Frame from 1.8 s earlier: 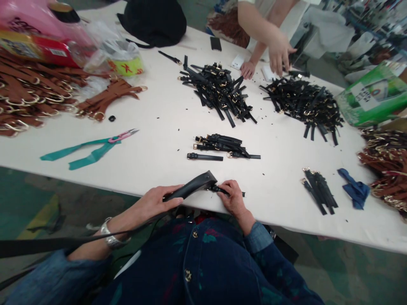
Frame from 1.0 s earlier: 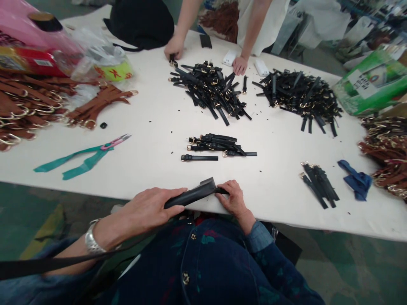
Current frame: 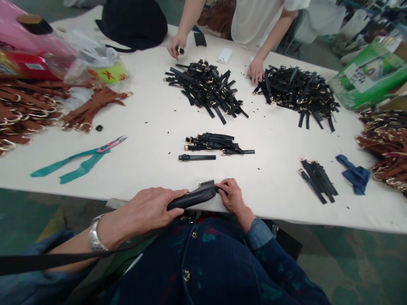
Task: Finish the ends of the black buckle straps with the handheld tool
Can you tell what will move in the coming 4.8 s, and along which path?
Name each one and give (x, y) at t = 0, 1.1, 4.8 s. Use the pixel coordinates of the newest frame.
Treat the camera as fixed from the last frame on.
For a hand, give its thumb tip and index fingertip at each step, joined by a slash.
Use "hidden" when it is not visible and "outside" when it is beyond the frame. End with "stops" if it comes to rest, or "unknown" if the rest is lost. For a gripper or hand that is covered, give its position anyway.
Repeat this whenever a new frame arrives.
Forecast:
black strap with gold buckle: (222, 190) (223, 188) (238, 185)
right hand: (220, 190)/(215, 186) (221, 189)/(215, 186) (236, 188)/(235, 181)

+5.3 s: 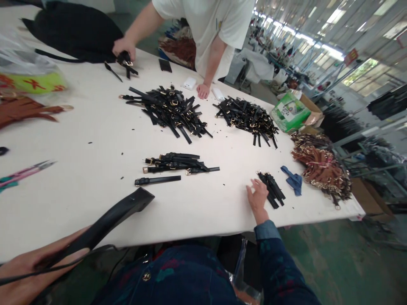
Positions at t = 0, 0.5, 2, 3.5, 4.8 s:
black corded handheld tool: hidden (94, 229) (113, 234) (118, 239) (122, 230)
black strap with gold buckle: (158, 180) (158, 182) (184, 207) stops
right hand: (248, 186)/(248, 180) (159, 189)/(158, 179) (166, 207)/(167, 206) (171, 215)/(170, 208) (180, 213)/(181, 211)

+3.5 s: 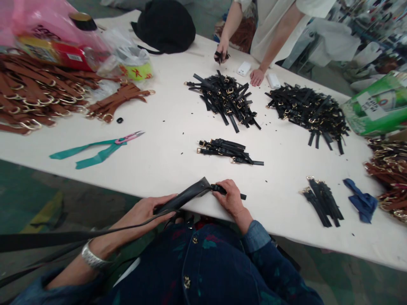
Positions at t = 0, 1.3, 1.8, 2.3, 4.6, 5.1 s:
right hand: (215, 193)/(215, 187) (223, 194)/(224, 192) (221, 191)/(218, 189) (218, 189)/(217, 192) (213, 190)/(210, 179) (214, 190)/(215, 180)

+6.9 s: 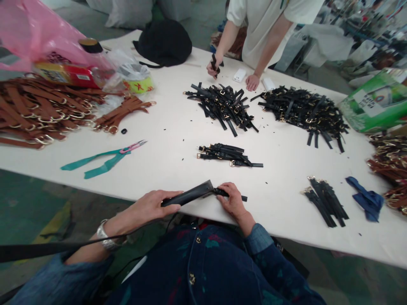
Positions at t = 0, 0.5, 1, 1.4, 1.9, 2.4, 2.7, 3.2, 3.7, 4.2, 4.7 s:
black corded handheld tool: (188, 197) (189, 199) (191, 199) (188, 198) (202, 201) (203, 196) (201, 203) (193, 196) (196, 193) (199, 192) (192, 204)
left hand: (182, 205)/(187, 195) (186, 208)/(190, 197) (188, 210)/(191, 200) (184, 210)/(189, 198) (195, 212)/(198, 199) (194, 209)/(197, 195) (193, 213)/(197, 199) (188, 208)/(193, 196) (191, 206)/(196, 194) (193, 204)/(196, 192) (185, 216)/(193, 202)
right hand: (219, 196)/(217, 189) (221, 195)/(220, 189) (223, 196)/(221, 191) (224, 197)/(223, 192) (225, 199)/(224, 191) (227, 198)/(226, 192) (227, 198)/(226, 192) (227, 198)/(226, 192) (225, 198)/(224, 191) (225, 195)/(224, 192) (228, 200)/(225, 201)

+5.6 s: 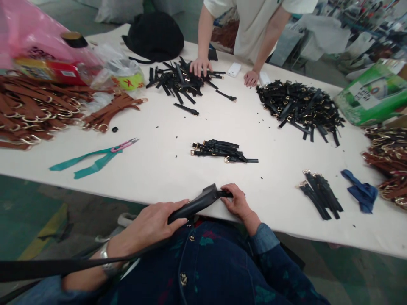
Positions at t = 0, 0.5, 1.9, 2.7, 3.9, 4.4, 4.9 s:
black corded handheld tool: (193, 207) (187, 205) (182, 206) (189, 203) (189, 205) (182, 207) (178, 205)
left hand: (185, 219)/(190, 202) (180, 218)/(187, 202) (178, 219)/(185, 201) (186, 217)/(192, 201) (185, 218)/(190, 203) (177, 222)/(184, 209) (173, 220)/(181, 205)

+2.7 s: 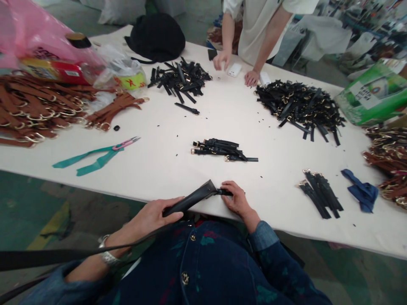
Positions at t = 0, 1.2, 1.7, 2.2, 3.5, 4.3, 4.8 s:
black corded handheld tool: (189, 200) (189, 202) (182, 203) (179, 201) (175, 202) hidden hidden
left hand: (186, 213)/(192, 198) (185, 215)/(190, 200) (177, 217)/(185, 206) (173, 215)/(181, 201) (167, 221)/(172, 201) unknown
right hand: (224, 197)/(220, 189) (224, 196)/(220, 189) (223, 197)/(221, 193) (220, 194)/(218, 192) (230, 190)/(220, 191) (237, 190)/(227, 192) (234, 192)/(234, 194)

